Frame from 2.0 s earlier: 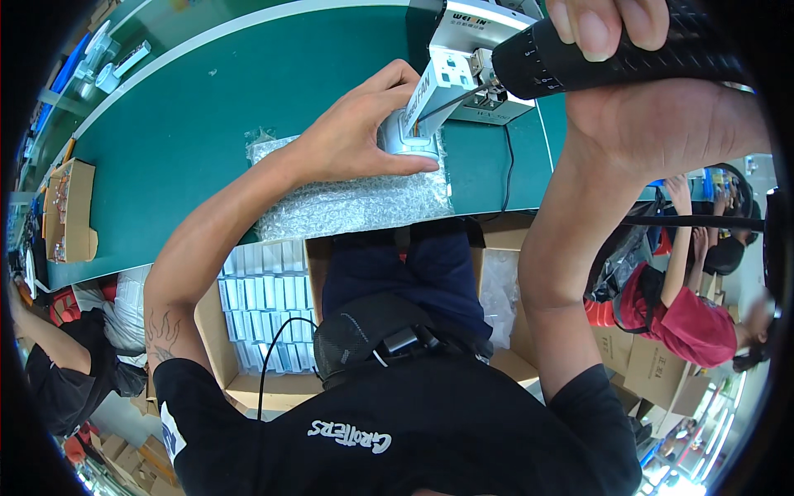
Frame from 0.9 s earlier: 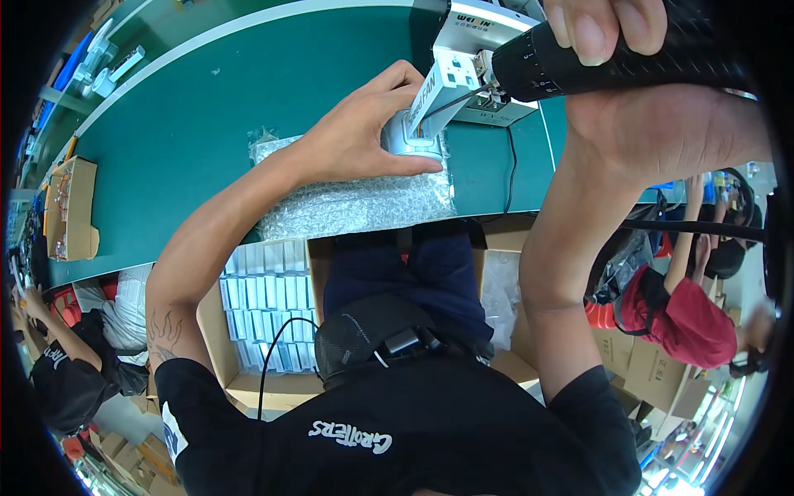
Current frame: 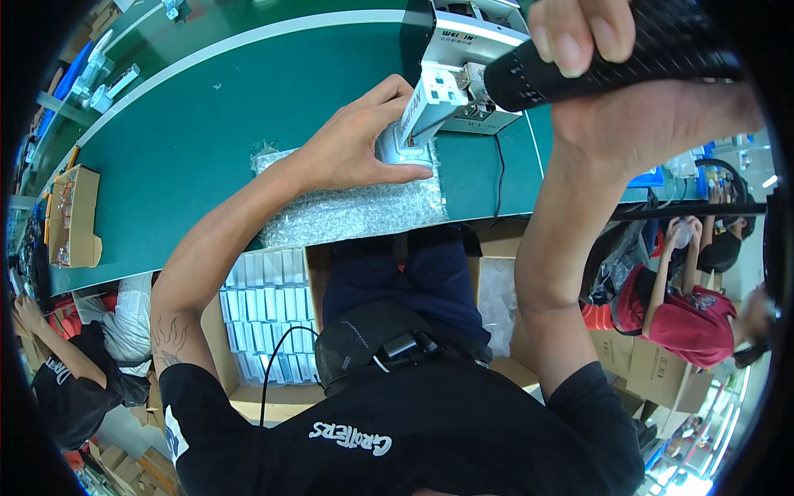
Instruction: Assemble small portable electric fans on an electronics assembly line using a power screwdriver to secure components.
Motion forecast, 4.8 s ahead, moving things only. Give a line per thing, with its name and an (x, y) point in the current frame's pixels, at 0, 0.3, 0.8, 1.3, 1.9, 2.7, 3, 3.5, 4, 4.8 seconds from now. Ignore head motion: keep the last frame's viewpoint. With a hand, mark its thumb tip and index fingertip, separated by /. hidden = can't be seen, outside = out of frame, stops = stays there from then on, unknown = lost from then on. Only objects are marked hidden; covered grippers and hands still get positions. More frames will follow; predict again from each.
black electric screwdriver: (602, 57) (609, 71) (691, 124) (670, 16) (642, 75) (565, 31) stops
light blue fan handle: (428, 107) (431, 107) (430, 112) (412, 120) (419, 99) (372, 117) (420, 126) (485, 114) (508, 103) (438, 93)
light blue cylindrical fan head: (404, 149) (406, 149) (404, 151) (400, 150) (403, 141) (395, 156) (394, 150) (394, 150) (394, 151) (391, 160)
left hand: (420, 175)/(419, 129) (423, 176)/(427, 121) (419, 175)/(426, 120) (416, 177)/(417, 135) (415, 164)/(423, 117) (417, 166)/(391, 123) (420, 167)/(396, 115) (420, 174)/(393, 117) (417, 178)/(395, 121) (414, 180)/(394, 131)

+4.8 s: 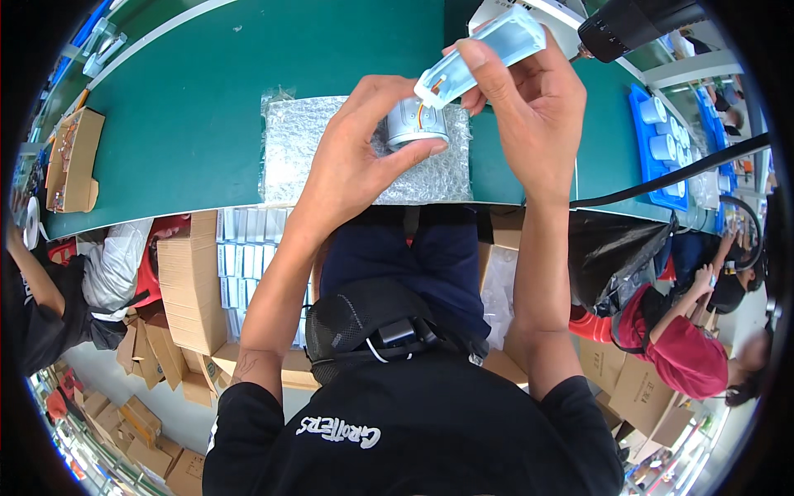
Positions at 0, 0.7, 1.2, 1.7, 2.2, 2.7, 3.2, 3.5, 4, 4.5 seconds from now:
black electric screwdriver: (635, 21) (635, 21) (635, 21) (635, 21) (653, 54) (677, 81) (678, 83) (669, 68) (624, 45) (591, 43)
light blue fan handle: (481, 57) (447, 82) (447, 83) (449, 78) (418, 81) (412, 72) (406, 66) (404, 66) (405, 66) (423, 64)
left hand: (439, 150)/(424, 93) (443, 151)/(419, 88) (441, 156)/(426, 82) (443, 154)/(423, 85) (435, 147)/(410, 90) (439, 137)/(413, 81) stops
right hand: (473, 52)/(476, 34) (430, 101)/(434, 42) (425, 108)/(435, 65) (427, 108)/(433, 70) unknown

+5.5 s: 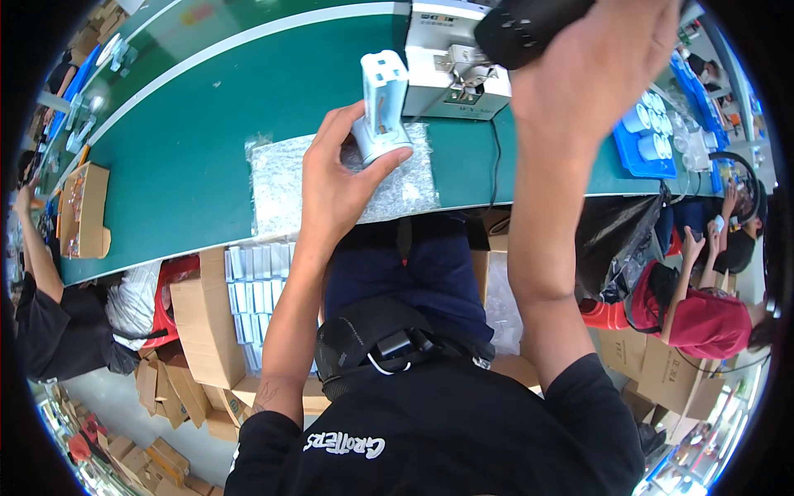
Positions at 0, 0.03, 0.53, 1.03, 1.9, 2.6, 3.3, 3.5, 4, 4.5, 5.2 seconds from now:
black electric screwdriver: (536, 22) (560, 24) (544, 15) (512, 19) (450, 34) (586, 23) (563, 33) (612, 46) (482, 36) (481, 40) (616, 10)
light blue fan handle: (385, 93) (385, 92) (376, 95) (389, 90) (392, 91) (399, 99) (394, 101) (408, 99) (403, 94) (405, 95) (419, 95)
light blue cylindrical fan head: (381, 140) (383, 139) (379, 140) (385, 137) (387, 141) (395, 144) stops
left hand: (409, 157)/(375, 109) (409, 157)/(375, 109) (404, 156)/(373, 111) (410, 154)/(379, 105) (410, 155)/(378, 105) (415, 163)/(393, 111) (416, 166)/(394, 117) (419, 163)/(392, 111) (420, 162)/(390, 109) (418, 164)/(391, 110) (417, 165)/(398, 108)

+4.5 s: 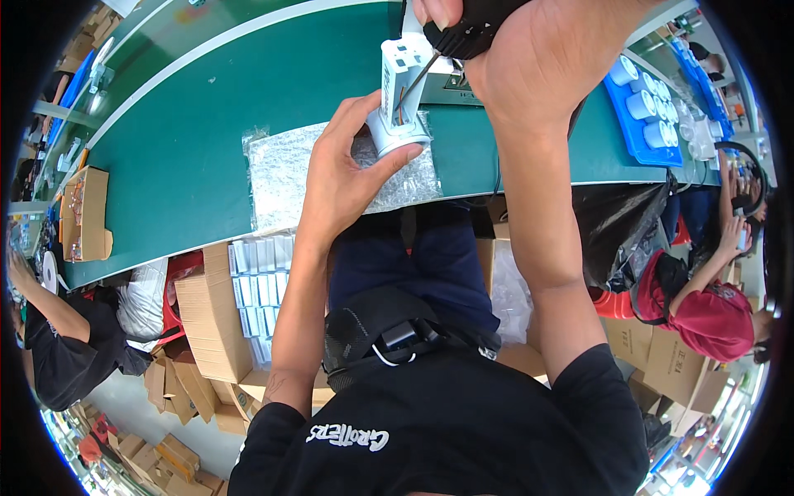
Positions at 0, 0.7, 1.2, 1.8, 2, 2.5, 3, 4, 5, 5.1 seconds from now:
black electric screwdriver: (478, 21) outside hidden hidden hidden hidden hidden hidden (635, 27) (638, 29)
light blue fan handle: (402, 82) (406, 80) outside (214, 3) stops
light blue cylindrical fan head: (398, 131) (387, 136) (245, 12) outside stops
light blue cylindrical fan head: hidden hidden hidden hidden (651, 108) (651, 108) (628, 80) (417, 152) (390, 129) (397, 127)
left hand: (419, 151)/(389, 98) (418, 153)/(396, 96) (242, 4)/(255, 12) (212, 37)/(219, 31) (232, 27)/(239, 24) (248, 29)/(253, 29) (270, 25)/(273, 27) (347, 126)/(338, 102) (390, 162)/(391, 124) (396, 159)/(397, 121)

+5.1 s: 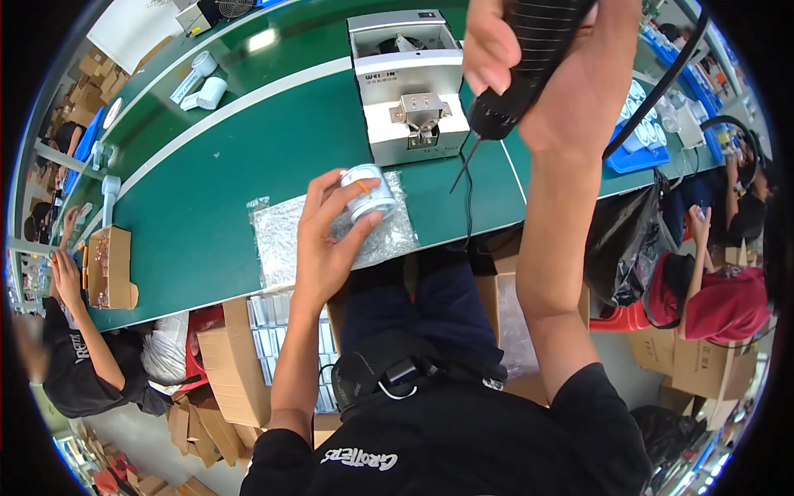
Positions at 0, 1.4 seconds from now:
black electric screwdriver: (533, 50) (504, 42)
left hand: (374, 219)/(370, 185) (390, 213)/(388, 178)

